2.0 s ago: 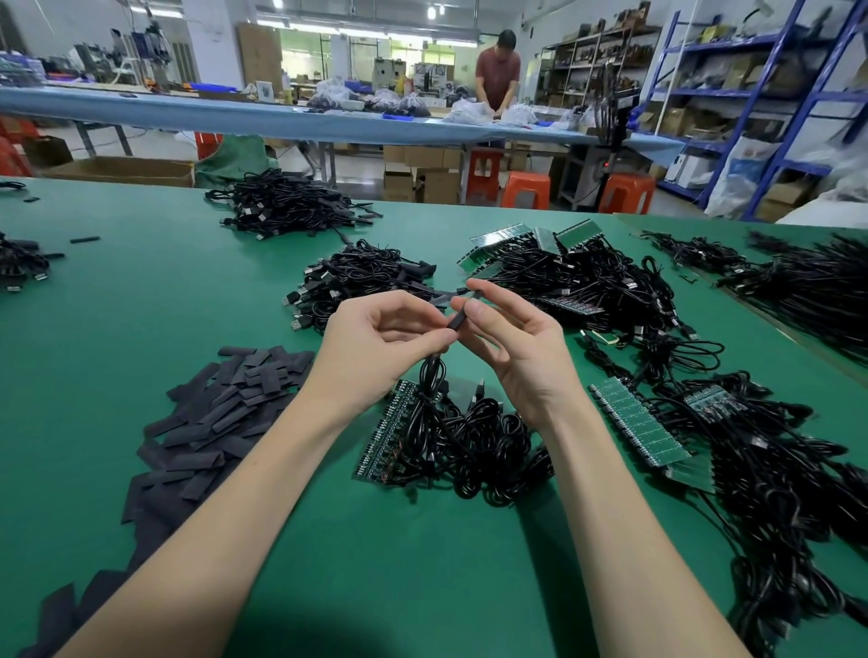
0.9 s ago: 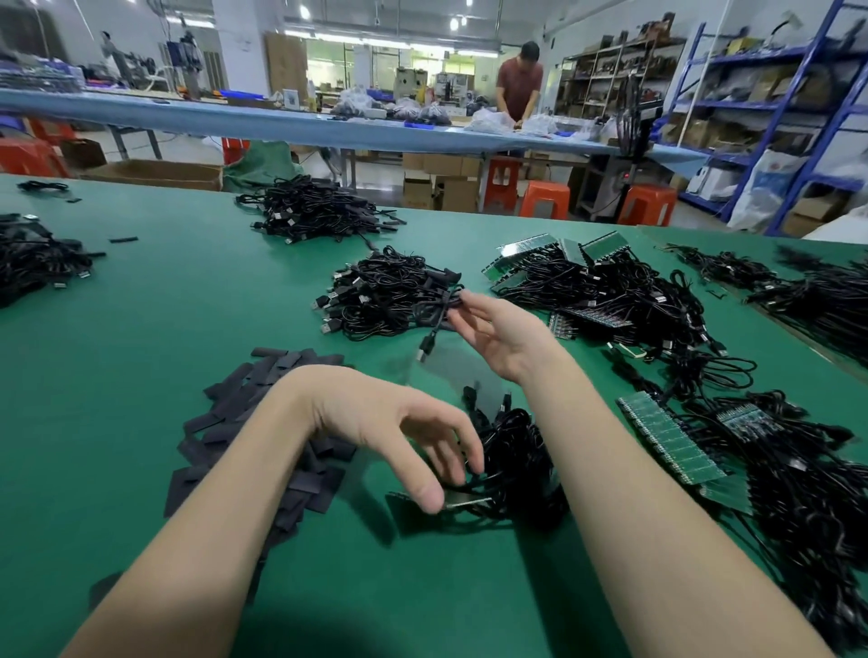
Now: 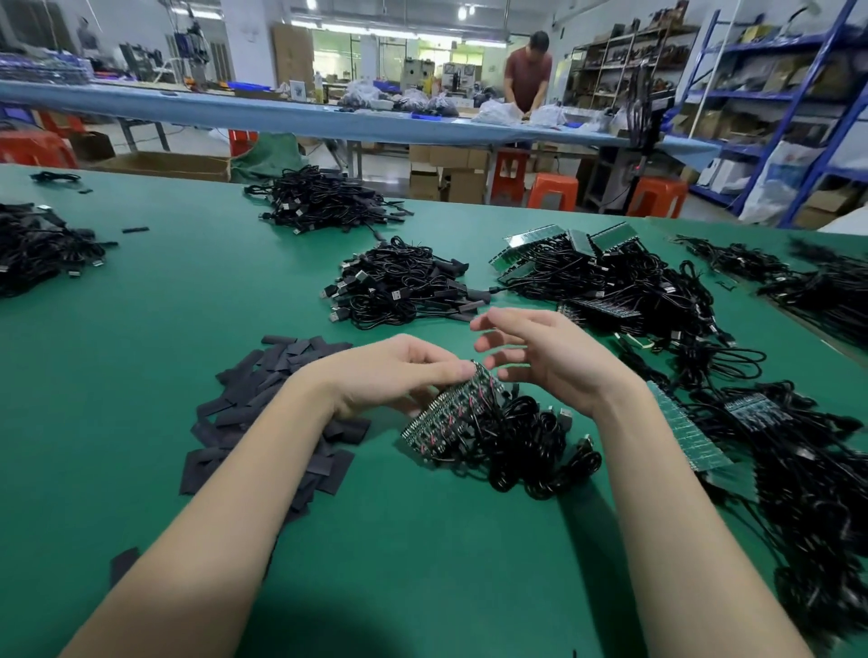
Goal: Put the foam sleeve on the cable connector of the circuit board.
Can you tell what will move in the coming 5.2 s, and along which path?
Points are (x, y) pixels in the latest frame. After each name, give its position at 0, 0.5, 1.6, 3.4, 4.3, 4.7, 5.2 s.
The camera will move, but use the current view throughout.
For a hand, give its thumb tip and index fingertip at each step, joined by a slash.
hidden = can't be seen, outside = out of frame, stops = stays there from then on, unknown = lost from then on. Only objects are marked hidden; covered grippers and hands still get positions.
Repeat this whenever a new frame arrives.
circuit board strip with attached black cables: (491, 434) (472, 441) (455, 480) (464, 483) stops
black USB cable with small board: hidden hidden (551, 481) (531, 469) (532, 494) (535, 498) (537, 499)
dark foam sleeve: hidden hidden hidden (436, 281) (525, 329) (541, 355) (530, 362)
left hand: (479, 371)/(458, 406) (476, 372)/(475, 390) (460, 359)/(453, 343) (478, 364)/(483, 355) (494, 367)/(504, 365) (503, 385)/(517, 383) (508, 381)/(507, 375)
right hand: (484, 311)/(467, 329) (476, 373)/(464, 373) (510, 349)/(508, 358) (421, 298)/(436, 290) (521, 334)/(512, 323) (540, 364)/(529, 351) (522, 376)/(514, 359)

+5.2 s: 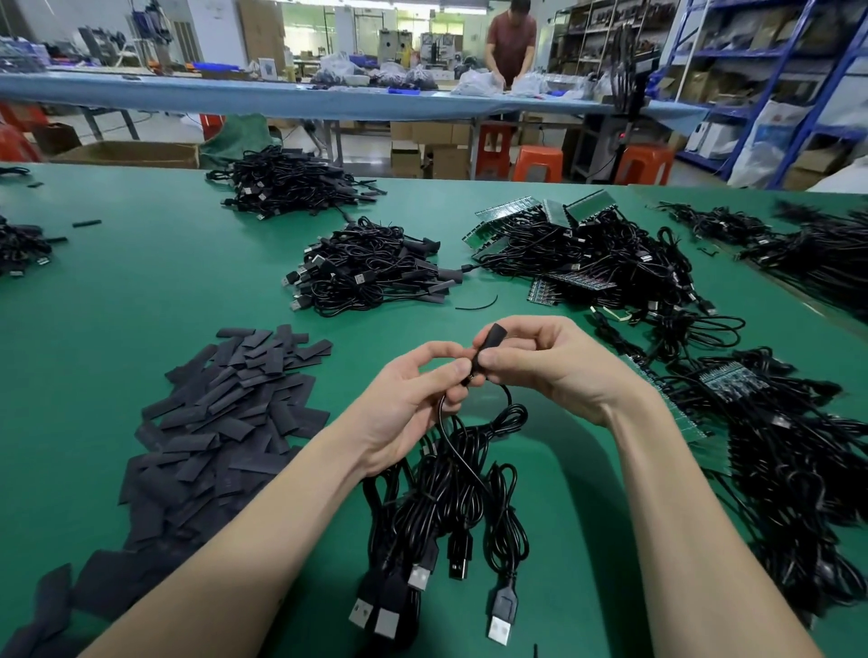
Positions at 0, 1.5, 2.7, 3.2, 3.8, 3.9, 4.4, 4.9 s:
black USB cable with small board: (502, 488) (492, 477) (502, 444) (436, 283) hidden hidden hidden hidden
black USB cable with small board: hidden hidden hidden (494, 428) (494, 428) (494, 428) (503, 438) (504, 449)
dark foam sleeve: (490, 345) (474, 335) (499, 303) (549, 199) hidden hidden hidden hidden
left hand: (470, 366)/(471, 359) (474, 361)/(463, 351) (497, 380)/(493, 375) (472, 220)/(491, 238) (428, 253)/(416, 231) (432, 259)/(420, 250) (431, 327)/(409, 371) (439, 294)/(408, 357)
right hand: (481, 361)/(473, 343) (474, 323)/(467, 304) (497, 288)/(508, 268) (533, 303)/(506, 311) (461, 344)/(455, 355) (447, 354)/(448, 367) (439, 366)/(446, 377) (445, 359)/(445, 360)

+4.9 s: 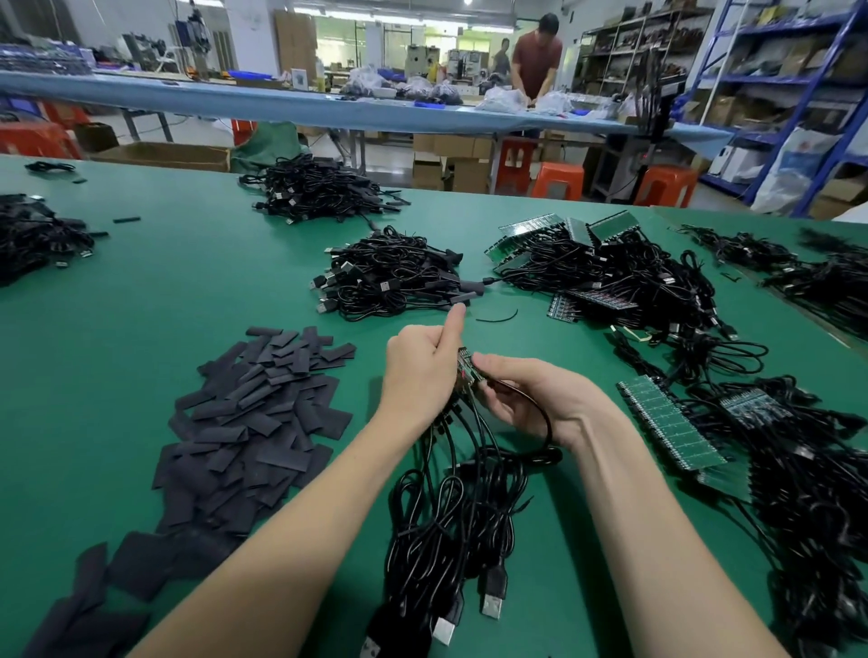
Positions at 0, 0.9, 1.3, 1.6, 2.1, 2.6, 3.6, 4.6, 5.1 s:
black USB cable with small board: (529, 459) (491, 455) (493, 453) (495, 452) (498, 449) (500, 446) (506, 443) stops
dark foam sleeve: hidden hidden hidden (334, 340) (524, 289) (516, 305) (519, 318) (529, 327) (516, 336)
left hand: (466, 305)/(433, 364) (472, 345)/(476, 329) unknown
right hand: (469, 368)/(469, 369) (408, 325)/(395, 320) (328, 350)/(288, 354) (327, 344)/(326, 332) (518, 298)/(515, 287) (512, 314)/(508, 299) (518, 327)/(508, 310) (532, 327)/(520, 323) (519, 338)/(504, 332)

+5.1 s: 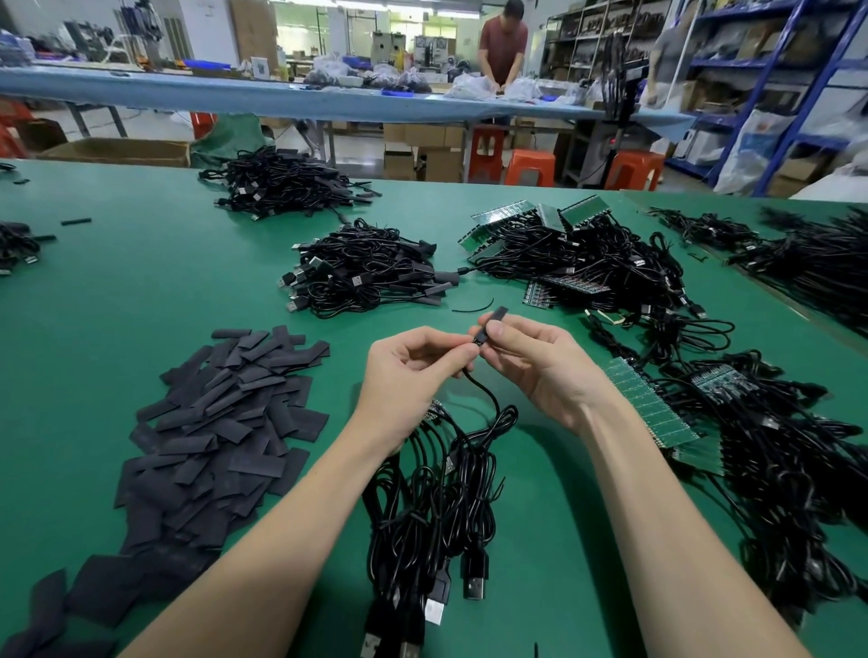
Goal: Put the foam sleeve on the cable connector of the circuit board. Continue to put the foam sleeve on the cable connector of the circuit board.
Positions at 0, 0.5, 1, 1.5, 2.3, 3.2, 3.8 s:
black USB cable with small board: (486, 436) (487, 434) (486, 433) (477, 397) hidden hidden hidden
dark foam sleeve: (490, 326) (482, 323) (477, 320) (519, 281) hidden hidden hidden
left hand: (476, 354)/(475, 344) (475, 351)/(467, 341) (472, 349)/(463, 339) (497, 345)/(506, 370) (393, 256)/(378, 242) (411, 297)/(422, 335) (440, 371)/(442, 361)
right hand: (492, 328)/(478, 322) (485, 324)/(477, 302) (481, 319)/(478, 294) (525, 272)/(531, 259) (489, 324)/(483, 327) (400, 383)/(420, 396) (430, 354)/(429, 367)

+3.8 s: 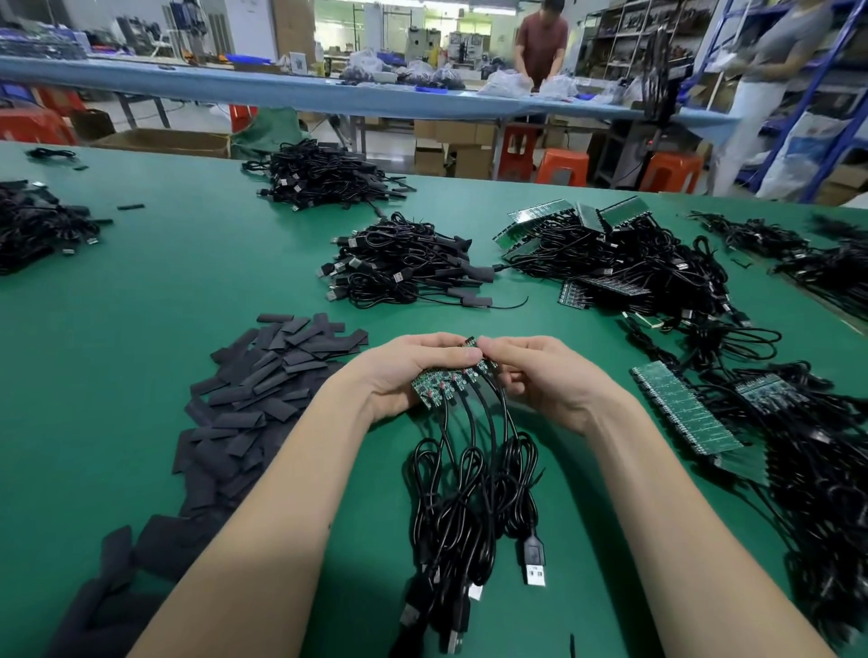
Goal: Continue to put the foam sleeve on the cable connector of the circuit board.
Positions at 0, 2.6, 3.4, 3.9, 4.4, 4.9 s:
black USB cable with small board: (518, 468) (497, 445) (487, 448) (485, 448) (483, 441) (484, 440)
dark foam sleeve: hidden (476, 256) (539, 313) (515, 321) stops
left hand: (480, 364)/(481, 354) (488, 330)/(488, 326) (500, 344)/(502, 344) (491, 338)/(473, 328) (488, 346)/(483, 334) (490, 345)/(486, 341)
right hand: (472, 346)/(470, 359) (469, 283)/(466, 262) (530, 332)/(522, 316) (506, 344)/(500, 325) (518, 320)/(506, 306) (517, 320)/(506, 313)

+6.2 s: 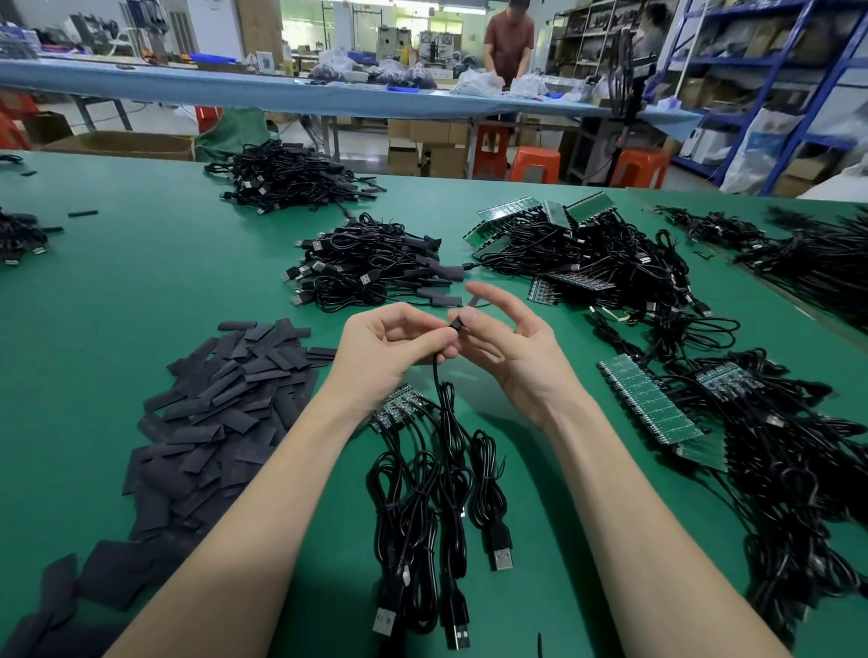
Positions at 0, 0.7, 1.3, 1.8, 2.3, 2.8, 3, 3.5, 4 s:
circuit board strip with attached black cables: (410, 482) (410, 482) (410, 482) (410, 482) (410, 482) (415, 477) (412, 485) (423, 457) (412, 474)
black USB cable with small board: (450, 434) (452, 436) (452, 431) (472, 384) (382, 282) (358, 294) (345, 300) stops
black USB cable with small board: (486, 475) (486, 475) (486, 475) (486, 475) (486, 475) (486, 475) (484, 483) (489, 459) (486, 450)
dark foam sleeve: (464, 315) (460, 313) (456, 307) (515, 269) (446, 302) (445, 316) stops
left hand: (455, 340)/(447, 332) (453, 337)/(443, 330) (447, 335)/(440, 328) (490, 356)/(488, 347) (394, 253)/(397, 241) (400, 298)/(398, 293) (402, 305)/(403, 317) (449, 347)/(442, 340) (439, 363)/(435, 354)
right hand: (461, 317)/(462, 293) (456, 308)/(463, 285) (451, 310)/(461, 282) (513, 264)/(526, 245) (486, 318)/(480, 320) (417, 370)/(424, 376) (405, 385)/(422, 392) (445, 346)/(438, 346) (456, 334)/(459, 333)

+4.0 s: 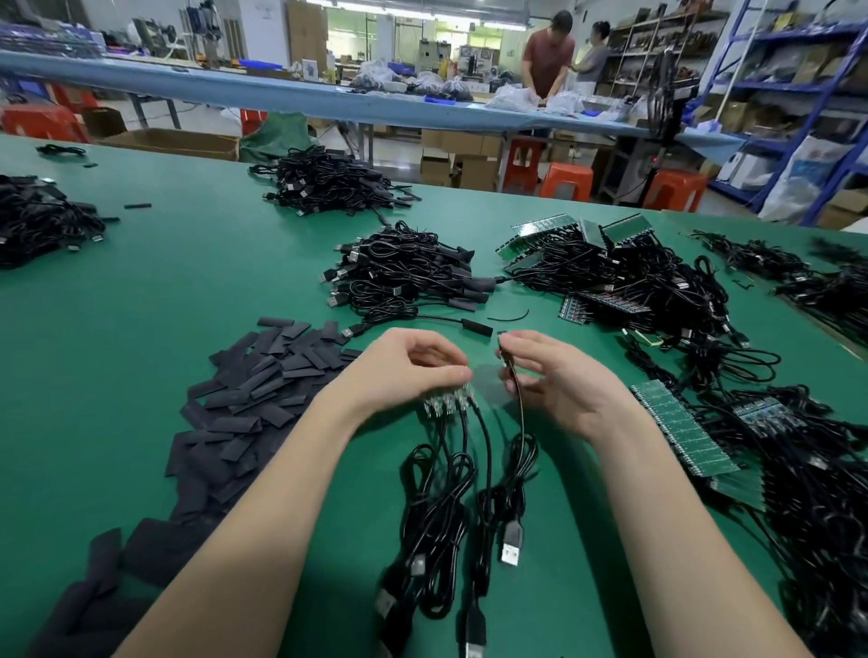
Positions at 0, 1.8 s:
circuit board strip with attached black cables: (441, 482) (445, 525)
right hand: (491, 346)/(493, 345) (325, 389)/(351, 368)

